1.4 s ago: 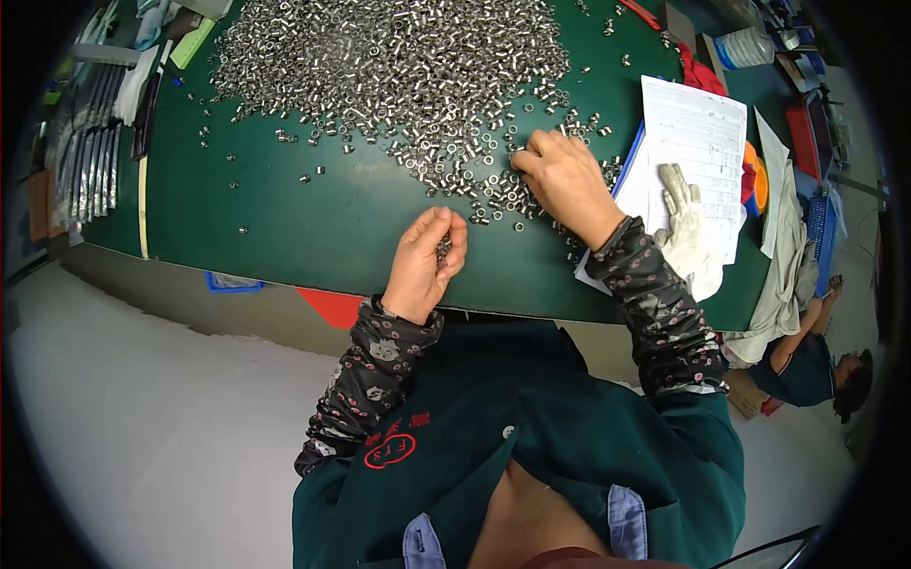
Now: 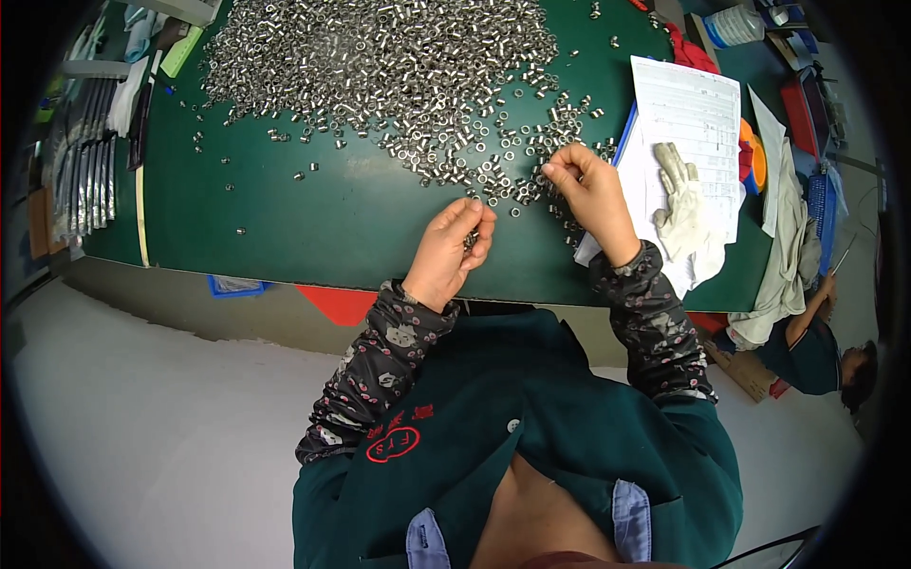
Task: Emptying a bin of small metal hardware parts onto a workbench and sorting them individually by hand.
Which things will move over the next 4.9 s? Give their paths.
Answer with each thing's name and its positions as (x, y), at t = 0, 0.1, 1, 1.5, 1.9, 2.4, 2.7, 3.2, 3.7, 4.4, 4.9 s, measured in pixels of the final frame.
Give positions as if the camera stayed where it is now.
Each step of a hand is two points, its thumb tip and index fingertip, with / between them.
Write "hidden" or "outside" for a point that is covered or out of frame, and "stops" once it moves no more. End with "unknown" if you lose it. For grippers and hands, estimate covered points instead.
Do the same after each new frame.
handful of small metal rings: (470, 240) (473, 240) hidden hidden (511, 239) (489, 246) (489, 242) (488, 245) (486, 239) (487, 234) (482, 233)
left hand: (477, 204)/(489, 220) (479, 202)/(491, 219) (535, 180)/(541, 196) (523, 169)/(530, 202) (510, 182)/(537, 206) (495, 198)/(511, 217) (486, 197)/(507, 216) (487, 199)/(493, 230) (481, 192)/(487, 225) stops
right hand: (547, 169)/(556, 171) (552, 166)/(560, 167) (557, 169)/(563, 163) (569, 160)/(574, 156) (537, 239)/(534, 228) (529, 266)/(507, 247) (530, 271)/(506, 247) (551, 165)/(555, 154) (550, 154)/(556, 146) (538, 147)/(542, 145) (536, 144)/(541, 144)

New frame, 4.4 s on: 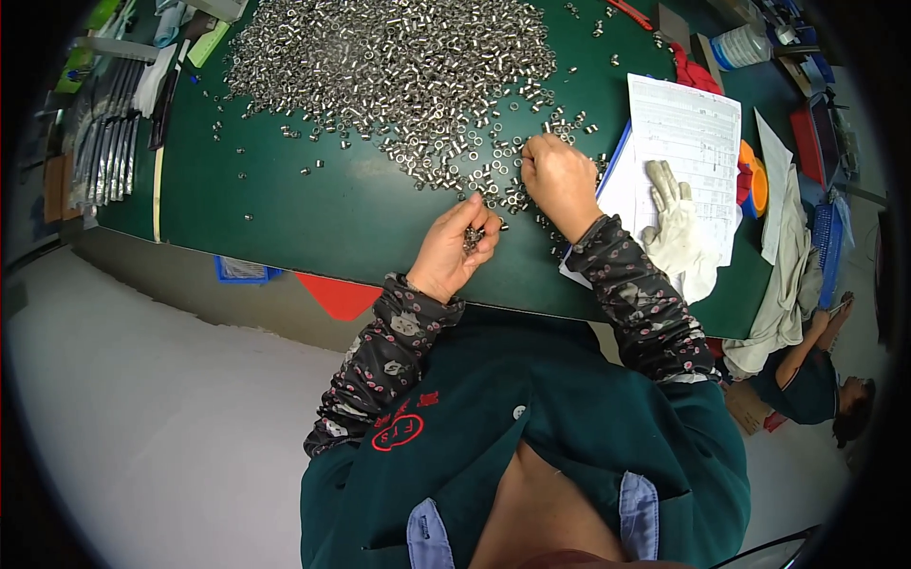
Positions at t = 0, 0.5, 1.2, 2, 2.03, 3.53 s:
handful of small metal rings: (473, 239) (468, 237) (444, 233) (414, 225) (414, 225) (605, 433)
left hand: (472, 194)/(475, 225) (467, 195)/(471, 226) (444, 196)/(453, 218) (412, 187)/(420, 208) (411, 187)/(420, 208) (628, 404)/(637, 424)
right hand: (531, 159)/(535, 157) (530, 157)/(535, 157) (481, 203)/(465, 188) (522, 184)/(503, 157) (524, 183)/(508, 157) (578, 443)/(575, 427)

